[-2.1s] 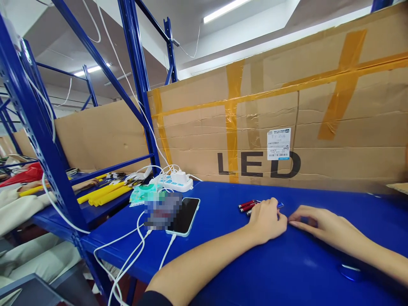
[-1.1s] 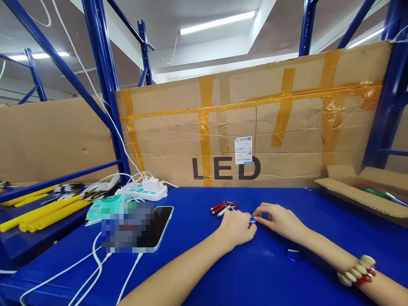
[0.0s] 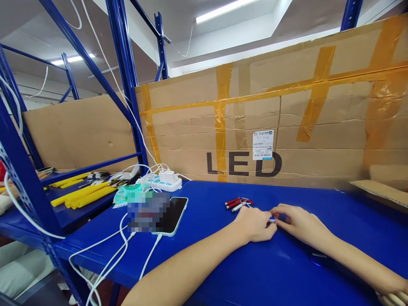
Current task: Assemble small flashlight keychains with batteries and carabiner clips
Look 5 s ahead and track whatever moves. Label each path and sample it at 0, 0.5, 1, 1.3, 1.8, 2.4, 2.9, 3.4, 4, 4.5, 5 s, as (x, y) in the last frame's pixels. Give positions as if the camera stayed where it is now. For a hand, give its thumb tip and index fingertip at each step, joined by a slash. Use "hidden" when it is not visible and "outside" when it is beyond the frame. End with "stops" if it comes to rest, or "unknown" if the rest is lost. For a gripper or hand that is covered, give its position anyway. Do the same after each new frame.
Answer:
blue mini flashlight: (272, 220) (272, 219) (273, 219) (272, 219) (274, 221) (258, 199) (266, 203) (276, 211) (274, 212) (274, 207) (275, 214)
left hand: (274, 223)/(267, 222) (275, 221)/(268, 219) (275, 222)/(269, 221) (275, 222)/(268, 221) (276, 223)/(268, 222) (264, 200)/(261, 200) (271, 206)/(271, 210) (277, 214)/(278, 214) (276, 216)/(278, 214) (275, 212)/(279, 210) (277, 217)/(282, 216)
right hand: (273, 217)/(268, 219) (275, 216)/(269, 219) (274, 214)/(267, 213) (273, 212)/(265, 211) (276, 216)/(270, 219) (274, 215)/(274, 220) (279, 199)/(276, 200) (279, 210)/(280, 213) (277, 216)/(280, 220) (278, 211)/(283, 216) (277, 216)/(282, 220)

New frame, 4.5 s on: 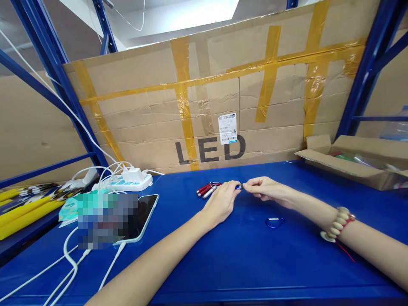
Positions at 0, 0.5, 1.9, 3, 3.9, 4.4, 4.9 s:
left hand: (239, 191)/(242, 188) (241, 195)/(245, 193) (240, 192)/(246, 193) (237, 190)/(243, 192) (240, 197)/(241, 198) (239, 195)/(240, 194) (242, 194)/(245, 190)
right hand: (241, 190)/(246, 193) (241, 194)/(246, 197) (242, 188)/(243, 191) (242, 190)/(240, 186) (244, 192)/(244, 196) (242, 192)/(244, 193) (244, 190)/(246, 190)

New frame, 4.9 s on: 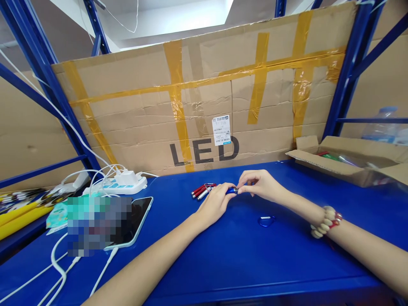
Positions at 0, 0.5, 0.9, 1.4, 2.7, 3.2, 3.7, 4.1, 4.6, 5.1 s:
blue mini flashlight: (232, 190) (234, 194) (232, 192) (231, 190) (217, 187) (218, 187) (217, 188) (220, 189) (220, 190) (226, 189)
blue carabiner clip: (266, 220) (266, 220) (266, 220) (266, 220) (236, 199) (229, 197) (230, 198) (229, 200) (230, 198) (234, 180)
left hand: (234, 194)/(237, 191) (234, 196)/(238, 198) (232, 195)/(238, 192) (232, 193)/(237, 192) (227, 188)/(222, 189) (228, 188)/(222, 191) (229, 188)/(221, 192) (231, 191)/(223, 194) (229, 191)/(223, 195) (232, 189)/(230, 195)
right hand: (236, 190)/(238, 191) (239, 191)/(240, 197) (231, 193)/(242, 202) (231, 189)/(237, 200) (243, 201)/(238, 201) (228, 194)/(229, 199) (228, 200)/(227, 202) (228, 204)/(230, 209) (226, 201)/(236, 211) (234, 182)/(234, 188)

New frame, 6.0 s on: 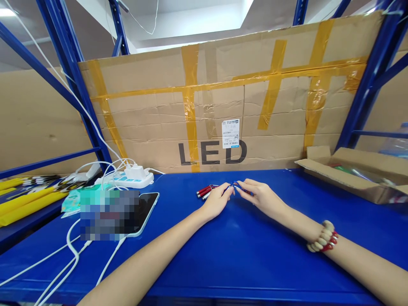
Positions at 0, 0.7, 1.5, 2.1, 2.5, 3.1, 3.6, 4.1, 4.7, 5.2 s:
blue mini flashlight: (230, 188) (229, 197) (235, 193) (235, 190) (236, 192) (237, 194) (238, 191) (237, 190) (239, 193) (240, 192)
left hand: (233, 187)/(234, 195) (241, 201)/(236, 193) (235, 191)/(234, 186) (223, 180)/(223, 180) (223, 179)/(224, 180) (223, 179)/(228, 182) (220, 178)/(228, 181) (218, 178)/(226, 180) stops
right hand: (239, 190)/(233, 188) (233, 197)/(231, 204) (235, 196)/(234, 204) (237, 192)/(231, 196) (237, 191)/(230, 195) stops

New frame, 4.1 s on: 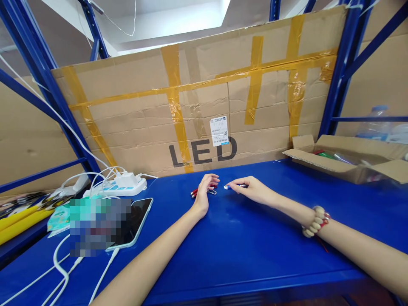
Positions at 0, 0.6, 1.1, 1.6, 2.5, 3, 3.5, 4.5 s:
blue mini flashlight: (229, 187) (231, 190) (232, 188) (232, 190) (229, 188) (226, 191) (227, 191) (196, 194)
left hand: (210, 177)/(218, 178) (209, 176)/(217, 177) (209, 177)/(217, 177) (210, 177)/(218, 178) (209, 177)/(218, 180) (211, 179)/(219, 182) (212, 181)/(220, 183) (182, 175)/(188, 175)
right hand: (229, 186)/(225, 189) (229, 188)/(225, 191) (229, 187)/(225, 190) (228, 190)/(225, 191) (228, 187)/(225, 192) (226, 189)/(224, 196) (226, 187)/(226, 198) (193, 198)/(189, 191)

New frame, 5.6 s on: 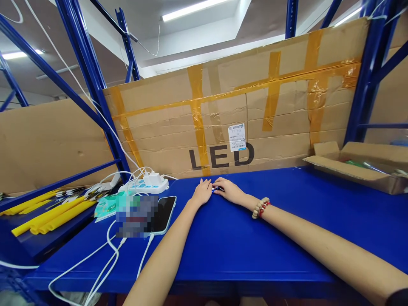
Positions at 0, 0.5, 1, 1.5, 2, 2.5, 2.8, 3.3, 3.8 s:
blue mini flashlight: (217, 189) (220, 188) (216, 184) (221, 183) (227, 182) (230, 185) (231, 185) (232, 187) (234, 187)
bunch of red and silver flashlight keychains: (212, 187) (215, 185) (208, 185) (217, 189) (200, 187) stops
left hand: (211, 184)/(211, 181) (214, 189)/(216, 183) (211, 190)/(206, 187) (223, 190)/(222, 188) (225, 187)/(225, 189) (226, 187)/(226, 188) (227, 186)/(228, 187) (226, 184)/(227, 183) (216, 176)/(224, 183)
right hand: (215, 192)/(211, 189) (218, 189)/(215, 187) (221, 187)/(217, 184) (220, 188)/(220, 193) (234, 184)/(230, 185) (233, 184)/(230, 184) (228, 186)/(225, 188) (230, 192)/(227, 188) (230, 190)/(227, 188)

